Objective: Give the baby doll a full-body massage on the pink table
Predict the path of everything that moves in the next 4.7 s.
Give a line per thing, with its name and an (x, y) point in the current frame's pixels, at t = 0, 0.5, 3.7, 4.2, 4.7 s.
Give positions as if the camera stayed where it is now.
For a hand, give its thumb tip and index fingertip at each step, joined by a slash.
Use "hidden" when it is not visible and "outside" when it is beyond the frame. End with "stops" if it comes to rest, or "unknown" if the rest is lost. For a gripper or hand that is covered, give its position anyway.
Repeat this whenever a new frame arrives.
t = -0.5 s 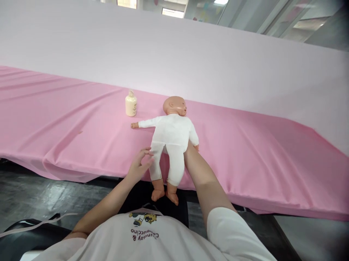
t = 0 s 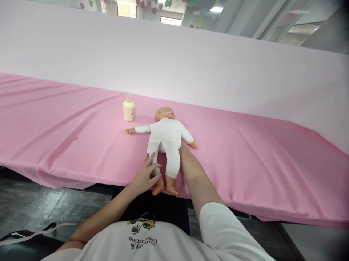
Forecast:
left hand: (159, 175)/(162, 167) (160, 174)/(161, 166) (125, 196)/(121, 195) unknown

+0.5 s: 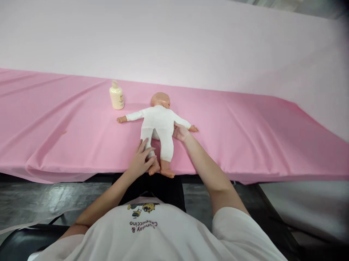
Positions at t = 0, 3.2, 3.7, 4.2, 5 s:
clear plastic bottle with white cap: hidden hidden hidden (193, 196) (171, 198)
left hand: (154, 157)/(155, 150) (125, 182)/(121, 182) unknown

